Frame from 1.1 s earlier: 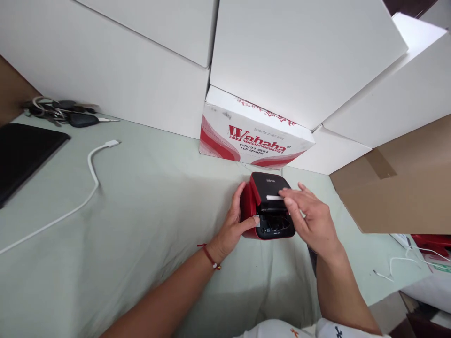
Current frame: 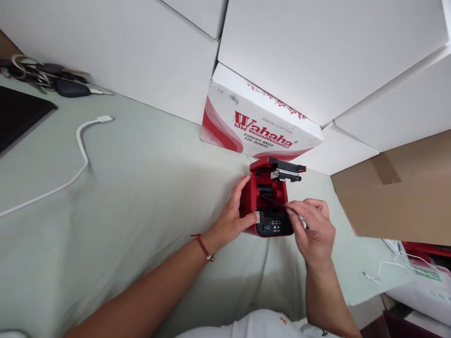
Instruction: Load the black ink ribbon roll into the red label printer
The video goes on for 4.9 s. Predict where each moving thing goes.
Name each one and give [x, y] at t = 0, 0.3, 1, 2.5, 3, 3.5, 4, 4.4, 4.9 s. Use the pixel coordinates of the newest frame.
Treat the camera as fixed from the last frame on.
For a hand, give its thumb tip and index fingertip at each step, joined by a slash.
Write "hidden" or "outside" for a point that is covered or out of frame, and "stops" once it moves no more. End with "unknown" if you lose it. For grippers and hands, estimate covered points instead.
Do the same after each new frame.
red label printer with hinged black lid: [268, 200] [268, 200] [268, 200] [268, 200] [285, 209] [276, 205] [269, 203] [269, 198] [269, 198]
black ink ribbon roll: [267, 192] [305, 214] [289, 215] stops
black ink ribbon roll: [312, 257] [312, 257] [307, 228] [268, 195] [273, 198] [270, 200] [267, 202] [266, 195] [315, 206]
left hand: [257, 214]/[250, 176] [257, 214]/[251, 176] [257, 213]/[251, 176] [256, 214]/[251, 177] [278, 161]/[284, 158] [257, 218]/[270, 205] [262, 215]/[247, 169] [256, 214]/[254, 176] [256, 213]/[250, 174]
right hand: [290, 211]/[282, 207] [369, 208]/[369, 195] [313, 228]/[307, 222] [281, 238]/[272, 228] [281, 248]/[276, 236] [280, 247]/[274, 235] [285, 247]/[276, 239] [271, 197]/[260, 189] [313, 213]/[306, 199]

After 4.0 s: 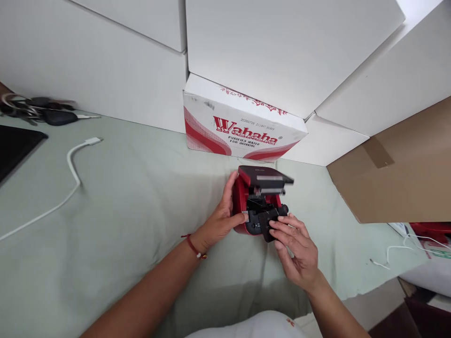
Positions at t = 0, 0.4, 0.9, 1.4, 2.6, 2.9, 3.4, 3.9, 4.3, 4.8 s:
black ink ribbon roll: [284, 210] [284, 210] [284, 210] [284, 210] [256, 189] stops
black ink ribbon roll: [256, 200] [258, 193] [303, 197] [307, 226] stops
left hand: [252, 213]/[235, 170] [249, 213]/[242, 176] [249, 212]/[239, 175] [247, 211]/[239, 174] [248, 212]/[240, 175] [249, 212]/[239, 175] [250, 163]/[254, 147] [240, 212]/[255, 202] [245, 209]/[246, 178] [246, 211]/[240, 173]
right hand: [279, 242]/[269, 235] [262, 195]/[251, 188] [302, 205]/[295, 191] [294, 216]/[285, 203] [261, 193]/[251, 181] [267, 224]/[255, 212] [271, 238]/[262, 221] [269, 240]/[260, 223] [271, 239]/[263, 226] [268, 188]/[261, 188]

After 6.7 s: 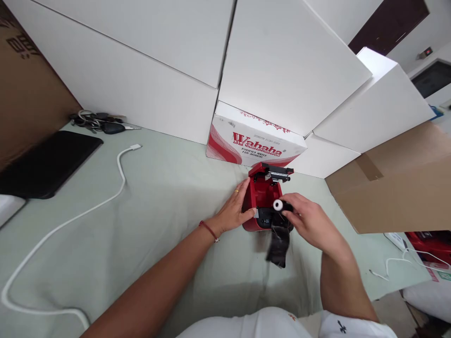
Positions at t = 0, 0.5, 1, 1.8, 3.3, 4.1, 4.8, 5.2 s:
black ink ribbon roll: [279, 253] [279, 253] [279, 253] [279, 253] [279, 253] [278, 198] [263, 194] [263, 195]
black ink ribbon roll: [283, 207] [263, 192] [265, 195] hidden [306, 228] [303, 231] stops
left hand: [256, 210]/[250, 178] [255, 210]/[249, 179] [257, 172]/[255, 153] [256, 210]/[263, 197] [258, 209]/[249, 176] [258, 209]/[249, 177] [257, 210]/[249, 177] [256, 199]/[247, 173]
right hand: [286, 209]/[276, 202] [264, 195]/[256, 187] [277, 234]/[273, 220] [276, 235]/[271, 222] [309, 229]/[303, 225] [279, 201]/[271, 192] [269, 210]/[259, 203] [270, 235]/[269, 220]

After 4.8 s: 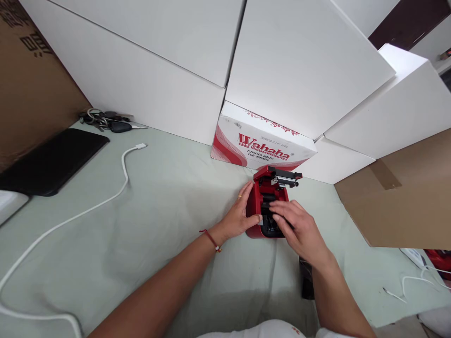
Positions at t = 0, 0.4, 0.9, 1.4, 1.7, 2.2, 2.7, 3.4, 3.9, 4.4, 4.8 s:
red label printer with hinged black lid: [270, 203] [270, 203] [278, 208] [273, 209] [271, 210] [271, 205] stops
black ink ribbon roll: [268, 200] [270, 201] [273, 209] [272, 205] [271, 203] [270, 200] [272, 204] [287, 252] stops
black ink ribbon roll: [307, 275] [307, 275] [307, 275] [307, 275] [307, 275] [307, 275] [307, 275] [307, 275] [326, 275] [270, 198] [270, 199]
left hand: [262, 216]/[255, 181] [261, 205]/[253, 176] [263, 196]/[270, 187] [262, 218]/[269, 205] [264, 217]/[247, 179] [265, 215]/[252, 180] [264, 216]/[253, 180] stops
right hand: [275, 217]/[265, 210] [275, 244]/[275, 229] [276, 245]/[277, 228] [279, 247]/[275, 231] [281, 247]/[276, 231] [289, 213]/[278, 209] [277, 210]/[270, 203] [315, 236]/[309, 229] [325, 279]/[311, 272] [278, 203]/[270, 196] [278, 204]/[269, 195]

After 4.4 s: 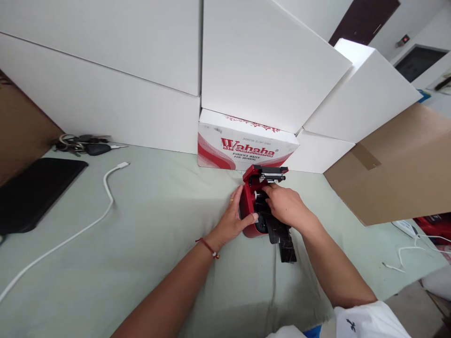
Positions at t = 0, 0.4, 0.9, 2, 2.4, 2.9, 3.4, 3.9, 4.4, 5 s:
black ink ribbon roll: [287, 251] [287, 251] [287, 251] [287, 251] [287, 251] [287, 251] [287, 251] [301, 243] [264, 196] [261, 198]
black ink ribbon roll: [261, 196] [261, 197] [262, 197] [261, 198] [260, 199] [262, 198] [304, 225] stops
left hand: [258, 214]/[244, 184] [257, 213]/[245, 183] [248, 184]/[238, 165] [257, 215]/[254, 190] [254, 214]/[247, 183] [256, 215]/[252, 187] [256, 214]/[252, 186] [256, 215]/[253, 186] [256, 215]/[249, 183] [255, 214]/[245, 182]
right hand: [270, 199]/[262, 194] [269, 200]/[260, 193] [275, 234]/[274, 218] [277, 235]/[274, 221] [285, 214]/[276, 213] [265, 203]/[260, 195] [307, 225]/[304, 220] [301, 243]/[291, 242] [270, 200]/[260, 190] [275, 225]/[266, 218]

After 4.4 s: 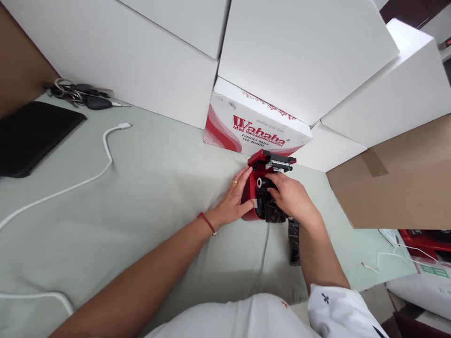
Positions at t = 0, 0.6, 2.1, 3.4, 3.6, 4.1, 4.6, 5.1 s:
black ink ribbon roll: [266, 184] [263, 186] hidden [282, 224] stops
black ink ribbon roll: [294, 238] [294, 238] [294, 238] [294, 238] [294, 238] [314, 225] [263, 185] [264, 186]
right hand: [272, 189]/[263, 177] [274, 214]/[266, 205] [273, 224]/[269, 213] [296, 218]/[291, 215] [301, 216]/[293, 209] [312, 228]/[299, 221] [267, 188]/[257, 180] [276, 221]/[273, 209]

